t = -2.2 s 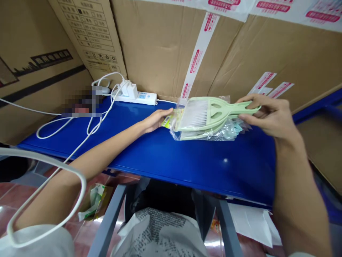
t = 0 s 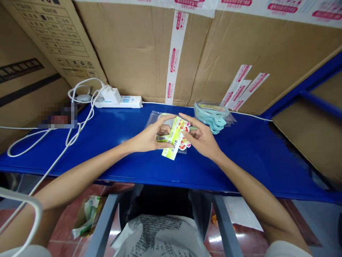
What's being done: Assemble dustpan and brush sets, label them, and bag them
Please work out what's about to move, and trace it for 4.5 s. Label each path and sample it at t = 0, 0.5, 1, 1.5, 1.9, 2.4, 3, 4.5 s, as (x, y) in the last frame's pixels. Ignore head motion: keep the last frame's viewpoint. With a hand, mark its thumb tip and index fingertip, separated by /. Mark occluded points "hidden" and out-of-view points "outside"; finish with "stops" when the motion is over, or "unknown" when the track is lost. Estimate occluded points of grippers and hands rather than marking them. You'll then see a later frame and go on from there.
yellow-green printed label cards: (175, 137) (175, 134) (179, 129) (179, 128) (178, 126) (176, 125) (181, 121) (229, 163)
left hand: (173, 146)/(177, 117) (170, 134)/(175, 129) (171, 132)/(173, 122) (169, 129)/(173, 122) (170, 125)/(169, 119) (168, 123)/(166, 119) (167, 119)/(167, 112) (158, 110)/(160, 113)
right hand: (181, 134)/(177, 116) (181, 139)/(184, 108) (183, 133)/(183, 114) (183, 135)/(183, 108) (185, 130)/(185, 122) (191, 124)/(191, 117) (200, 120)/(200, 113) (214, 135)/(216, 128)

